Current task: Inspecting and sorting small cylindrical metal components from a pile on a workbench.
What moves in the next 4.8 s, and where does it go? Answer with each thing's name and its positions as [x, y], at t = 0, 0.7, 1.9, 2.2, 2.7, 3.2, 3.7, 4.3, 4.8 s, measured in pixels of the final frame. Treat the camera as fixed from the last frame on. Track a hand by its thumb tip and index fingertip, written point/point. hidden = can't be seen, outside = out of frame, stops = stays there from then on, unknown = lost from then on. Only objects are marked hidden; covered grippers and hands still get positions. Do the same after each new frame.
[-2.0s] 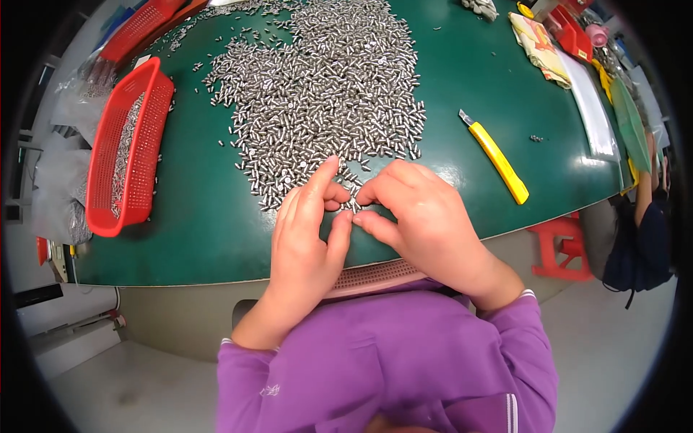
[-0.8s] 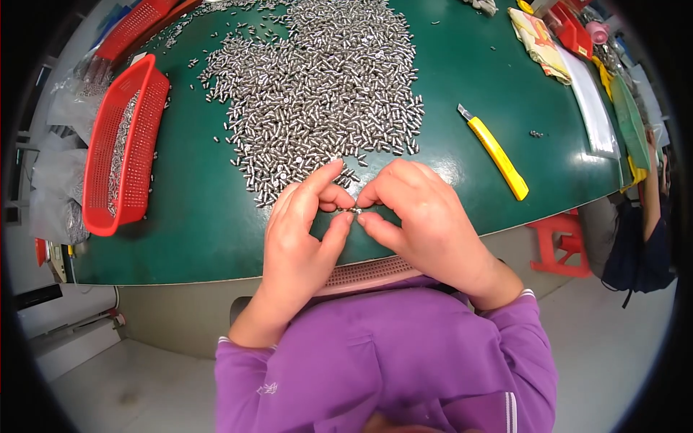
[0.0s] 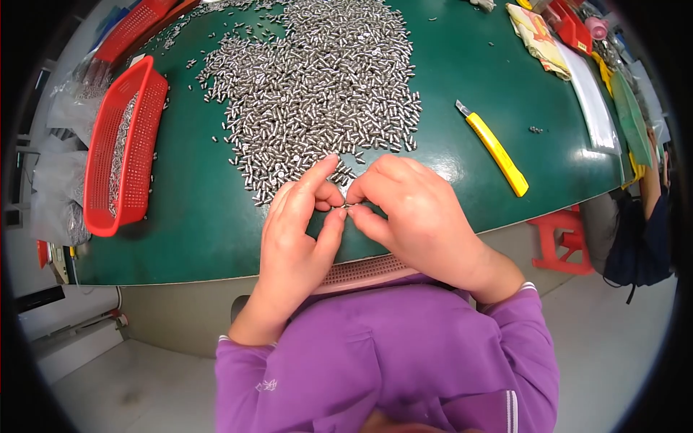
left hand: [335, 211]/[333, 156] [334, 209]/[337, 158] [337, 208]/[309, 136] [338, 210]/[309, 139] [337, 208]/[312, 138] [337, 208]/[315, 139] [333, 207]/[313, 140] [308, 203]/[293, 140] [306, 202]/[294, 140]
right hand: [362, 210]/[365, 199] [360, 208]/[365, 201] [360, 209]/[363, 198] [361, 212]/[360, 196] [362, 205]/[366, 196] [365, 210]/[363, 196] [409, 177]/[425, 153] [613, 123]/[610, 122] [609, 138]/[609, 135]

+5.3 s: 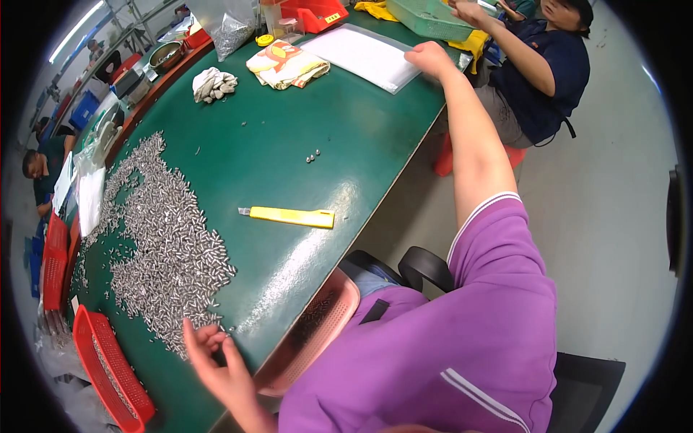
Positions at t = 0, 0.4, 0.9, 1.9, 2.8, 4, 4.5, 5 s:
right hand: [407, 59]/[411, 58] [390, 40]/[395, 43] [376, 54]/[382, 62] [247, 330]/[238, 324] [244, 318]/[240, 316] [252, 324]/[243, 319] [253, 319]/[245, 317] [247, 326]/[239, 317]

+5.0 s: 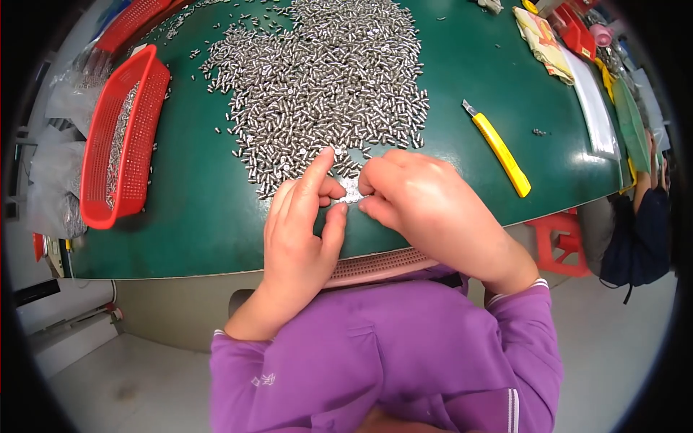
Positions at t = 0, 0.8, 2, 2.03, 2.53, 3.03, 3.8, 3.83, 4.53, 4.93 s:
small bunch of metal cylinders: hidden hidden [349, 171] [349, 171] [349, 189] [353, 189] [357, 194] stops
left hand: [336, 206]/[330, 147] [330, 207]/[323, 145] [334, 199]/[313, 133] [337, 197]/[318, 131] [345, 200]/[336, 135] [345, 200]/[338, 135] [348, 200]/[357, 145] [348, 200]/[358, 148] [333, 206]/[349, 151] [338, 195]/[343, 139]
right hand: [375, 204]/[380, 190] [368, 213]/[376, 196] [383, 205]/[378, 181] [379, 198]/[375, 174] [375, 193]/[368, 179] [375, 195]/[368, 178] [382, 203]/[382, 191] [382, 203]/[382, 192] [379, 205]/[375, 192] [376, 206]/[369, 185]

